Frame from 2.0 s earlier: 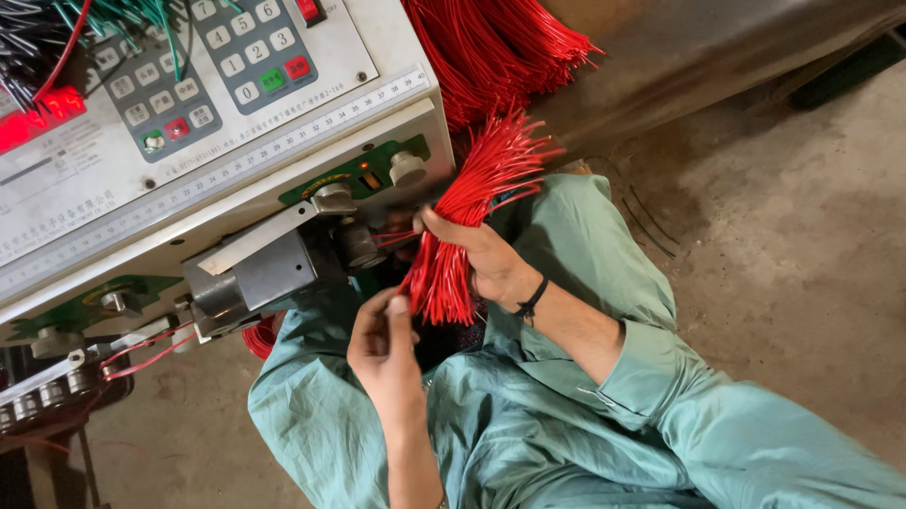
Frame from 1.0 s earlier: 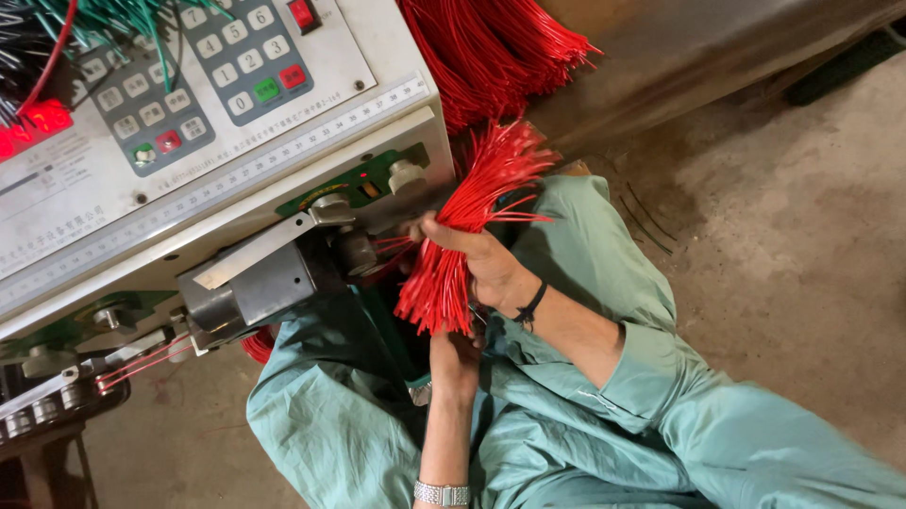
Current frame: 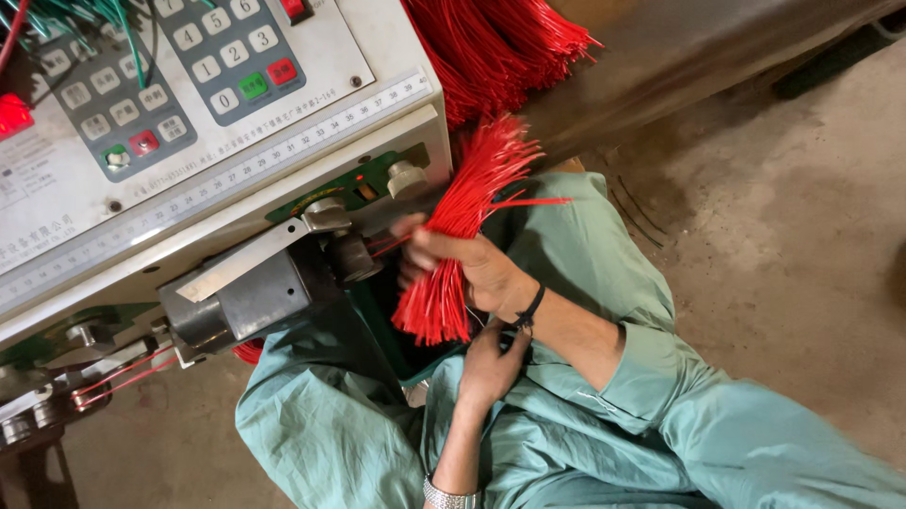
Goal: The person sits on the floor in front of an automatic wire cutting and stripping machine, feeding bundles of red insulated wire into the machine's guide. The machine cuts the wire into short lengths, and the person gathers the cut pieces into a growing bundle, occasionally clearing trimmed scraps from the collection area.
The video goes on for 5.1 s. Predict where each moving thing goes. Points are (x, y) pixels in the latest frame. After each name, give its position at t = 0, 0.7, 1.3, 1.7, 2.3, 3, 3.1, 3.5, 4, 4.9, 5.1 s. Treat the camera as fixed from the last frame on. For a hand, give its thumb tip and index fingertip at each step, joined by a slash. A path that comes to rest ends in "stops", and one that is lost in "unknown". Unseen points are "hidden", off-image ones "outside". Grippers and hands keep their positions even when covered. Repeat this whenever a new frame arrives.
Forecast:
bundle of cut red wires: (459, 226) (459, 228) (457, 229) (464, 228) (498, 195) (486, 202) (492, 209) (485, 201) (486, 194) (491, 181) (493, 191)
left hand: (525, 331)/(514, 318) (529, 326)/(517, 315) (530, 327)/(519, 319) (536, 323)/(521, 315) (565, 279)/(552, 282) (527, 260)/(532, 272) (525, 260)/(530, 273) (524, 260)/(523, 268) (526, 261)/(528, 263) (525, 264)/(530, 279) (528, 264)/(530, 271)
right hand: (428, 238)/(412, 241) (429, 216)/(422, 234) (419, 221)/(421, 243) (442, 209)/(432, 221) (477, 175)/(462, 183) (469, 173)/(460, 178) (475, 172)/(467, 176) (473, 180)/(470, 181) (477, 175)/(471, 178) (483, 153)/(476, 171) (489, 175)/(484, 180)

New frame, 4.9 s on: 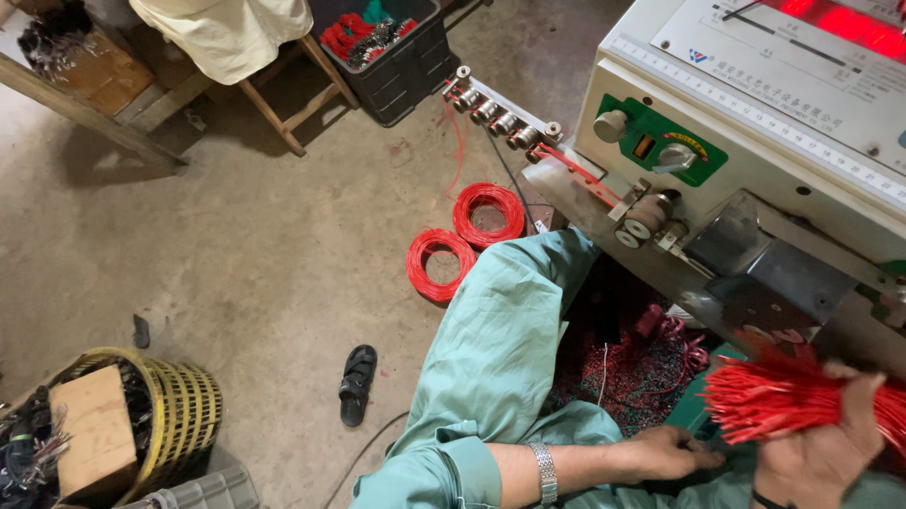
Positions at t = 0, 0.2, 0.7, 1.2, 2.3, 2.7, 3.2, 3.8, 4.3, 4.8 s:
bundle of cut red wires: (835, 400) (820, 404) (819, 404) (820, 405) (773, 408) (778, 399) (804, 401) (823, 409) (828, 412) (831, 414)
left hand: (735, 461)/(706, 468) (734, 465)/(711, 464) (736, 466)/(716, 466) (736, 463)/(706, 465) (734, 461)/(707, 466) (733, 462)/(712, 464) (735, 465)/(706, 473) (723, 469)/(700, 473) stops
right hand: (871, 382)/(836, 379) (837, 395)/(829, 391) (819, 391)/(818, 396) (825, 391)/(817, 391) (819, 381)/(805, 379) (821, 374)/(808, 375) (843, 385)/(831, 387) (840, 381)/(813, 371) (841, 376)/(824, 384) (841, 384)/(831, 379)

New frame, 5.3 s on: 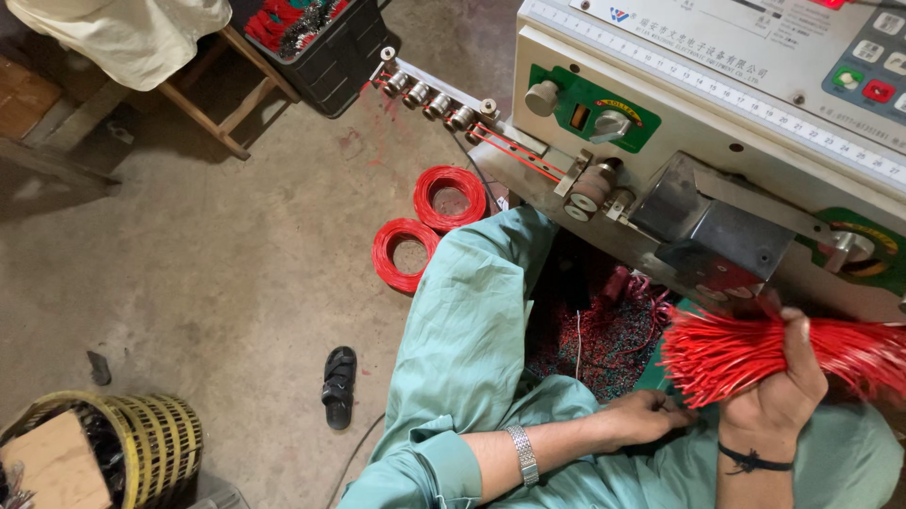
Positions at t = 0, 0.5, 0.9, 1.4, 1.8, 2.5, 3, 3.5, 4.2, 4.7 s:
left hand: (695, 420)/(676, 426) (692, 421)/(679, 424) (692, 422)/(674, 424) (694, 421)/(678, 425) (695, 421)/(676, 425) (693, 423)/(681, 422) (693, 421)/(679, 422) (703, 430)/(679, 417) stops
right hand: (801, 327)/(786, 321) (807, 337)/(794, 329) (807, 335)/(801, 320) (800, 331)/(799, 311) (789, 332)/(785, 347) (788, 338)/(792, 332) (781, 334)/(784, 330) (776, 329)/(776, 329) (775, 327)/(772, 327) (776, 323)/(769, 327)

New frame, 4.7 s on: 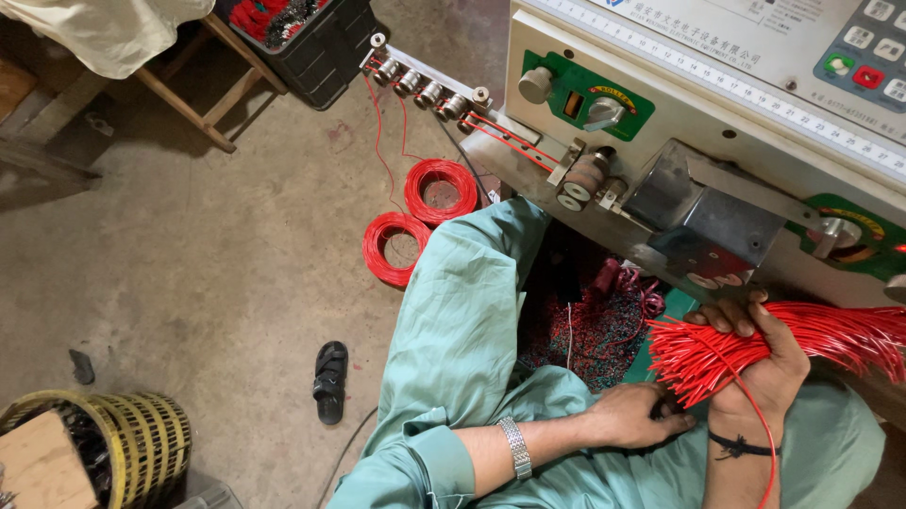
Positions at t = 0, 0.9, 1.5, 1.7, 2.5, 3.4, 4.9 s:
right hand: (764, 312)/(756, 316) (758, 312)/(755, 314) (752, 311)/(750, 314) (751, 312)/(749, 308) (752, 309)/(748, 307) (750, 309)/(748, 303) (742, 308)/(740, 304)

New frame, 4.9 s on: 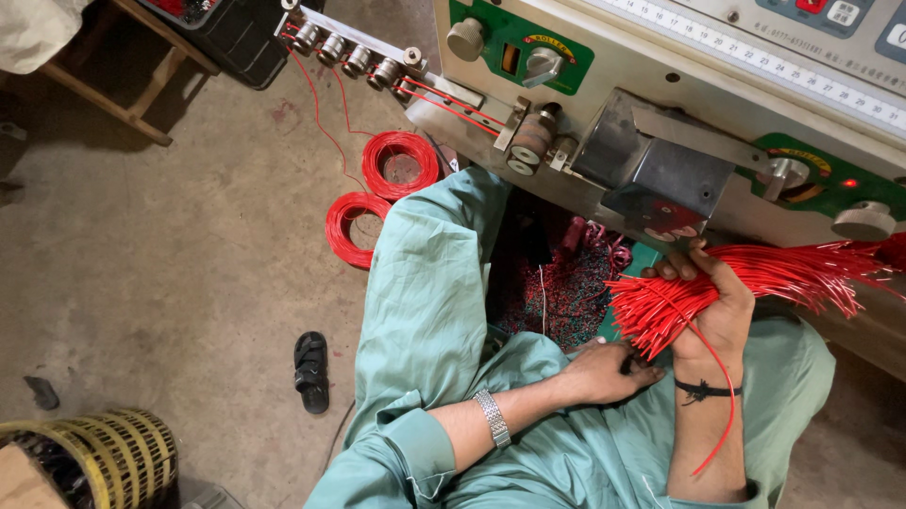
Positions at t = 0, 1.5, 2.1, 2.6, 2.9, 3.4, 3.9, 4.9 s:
left hand: (660, 377)/(637, 366) (660, 376)/(631, 372) (659, 376)/(632, 372) (658, 375)/(637, 368) (658, 376)/(634, 369) (659, 377)/(637, 365) (658, 379)/(628, 381) (658, 379)/(627, 384)

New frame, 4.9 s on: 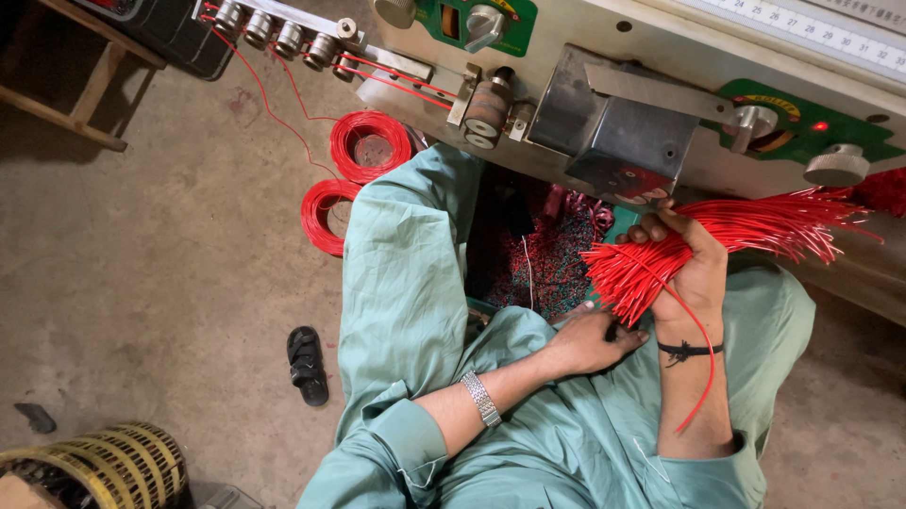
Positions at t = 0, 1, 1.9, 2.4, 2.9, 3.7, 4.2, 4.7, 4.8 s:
bundle of cut red wires: (706, 236) (676, 235) (651, 225) (657, 224) (656, 230) (677, 240) (557, 360) (558, 380) (576, 387)
left hand: (646, 339)/(616, 347) (615, 342)/(602, 312) (592, 249)/(582, 242) (582, 259)/(574, 245) (567, 234)/(557, 230) (556, 258)/(552, 244) (574, 311)/(577, 303) (533, 266)/(539, 274) (526, 261)/(562, 272)
right hand: (673, 215)/(670, 212) (639, 215)/(632, 211) (612, 210)/(603, 198) (611, 222)/(603, 203) (608, 220)/(606, 207) (620, 235)/(616, 237) (556, 448)/(558, 432) (566, 455)/(567, 452) (580, 468)/(581, 461)

